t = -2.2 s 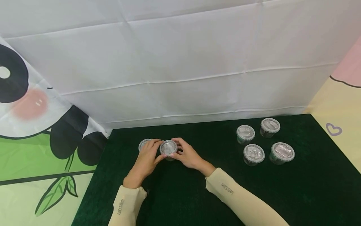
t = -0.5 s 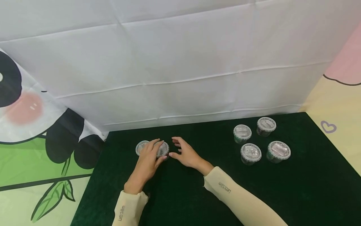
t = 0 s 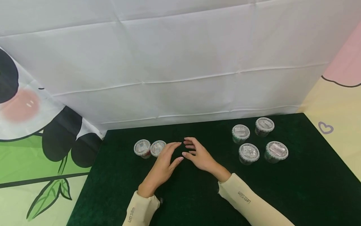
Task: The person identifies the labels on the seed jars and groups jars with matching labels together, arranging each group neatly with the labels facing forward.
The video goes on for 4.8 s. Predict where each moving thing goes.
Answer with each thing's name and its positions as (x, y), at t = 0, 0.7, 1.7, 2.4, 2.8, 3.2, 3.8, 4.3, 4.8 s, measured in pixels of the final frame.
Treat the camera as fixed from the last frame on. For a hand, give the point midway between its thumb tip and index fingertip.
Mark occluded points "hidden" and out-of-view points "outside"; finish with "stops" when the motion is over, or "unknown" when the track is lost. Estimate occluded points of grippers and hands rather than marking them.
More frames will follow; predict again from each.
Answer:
left hand: (177, 150) (191, 153) (208, 154) (217, 155) (222, 155) (227, 154) (233, 156) (237, 156) (236, 158)
right hand: (179, 145) (198, 151) (216, 164) (229, 170) (243, 169) (250, 164) (250, 159) (248, 154) (245, 153)

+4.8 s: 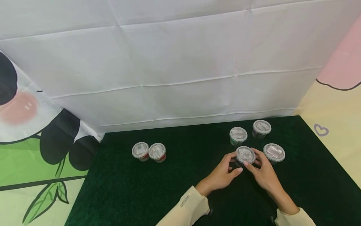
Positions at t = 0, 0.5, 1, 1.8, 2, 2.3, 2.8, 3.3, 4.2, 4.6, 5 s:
seed jar with purple label: (245, 157) (236, 158) (225, 164) (214, 162) (212, 162) (210, 163) (210, 165) (208, 165) stops
left hand: (234, 160) (223, 157) (215, 158) (206, 156) (204, 156) (203, 157) (200, 156) (199, 157) stops
right hand: (243, 155) (234, 156) (223, 159) (213, 158) (211, 157) (209, 158) stops

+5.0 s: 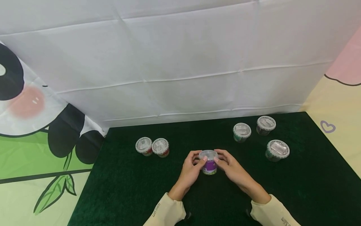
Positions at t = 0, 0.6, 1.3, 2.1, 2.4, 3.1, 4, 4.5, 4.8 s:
seed jar with purple label: (209, 162) (210, 164) (209, 163) (207, 164) (205, 166) (199, 168) (173, 173) (155, 175) (148, 176)
left hand: (199, 153) (199, 155) (199, 154) (196, 155) (195, 156) (190, 158) (162, 166) (145, 169) (138, 171)
right hand: (209, 154) (209, 155) (209, 152) (207, 156) (205, 155) (199, 158) (170, 164) (152, 168) (145, 170)

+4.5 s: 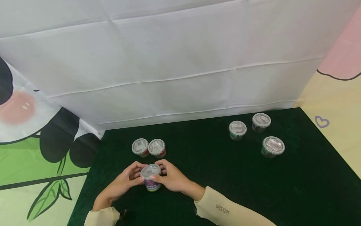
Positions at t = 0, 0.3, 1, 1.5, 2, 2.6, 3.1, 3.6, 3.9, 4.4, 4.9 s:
seed jar with purple label: (151, 176) (144, 177) (137, 177) stops
left hand: (141, 171) (134, 172) (128, 175) (128, 176) (130, 168) (152, 171) (171, 169) (184, 166) (190, 162) (200, 157) (206, 150)
right hand: (149, 169) (141, 171) (134, 175) (133, 177) (139, 175) (170, 166) (190, 160) (209, 156) (218, 153) (229, 149) (236, 145)

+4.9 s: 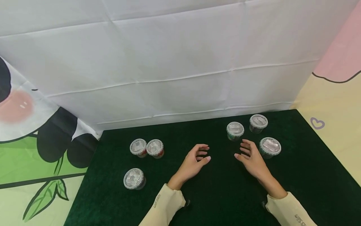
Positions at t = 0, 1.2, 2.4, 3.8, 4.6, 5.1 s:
seed jar with teal label: (235, 131) (235, 131) (235, 132) (222, 148) (214, 159) (209, 160)
left hand: (203, 150) (218, 137) (226, 132) (210, 143) (205, 151) (200, 152)
right hand: (234, 146) (236, 134) (233, 131) (220, 144) (214, 153) (211, 155)

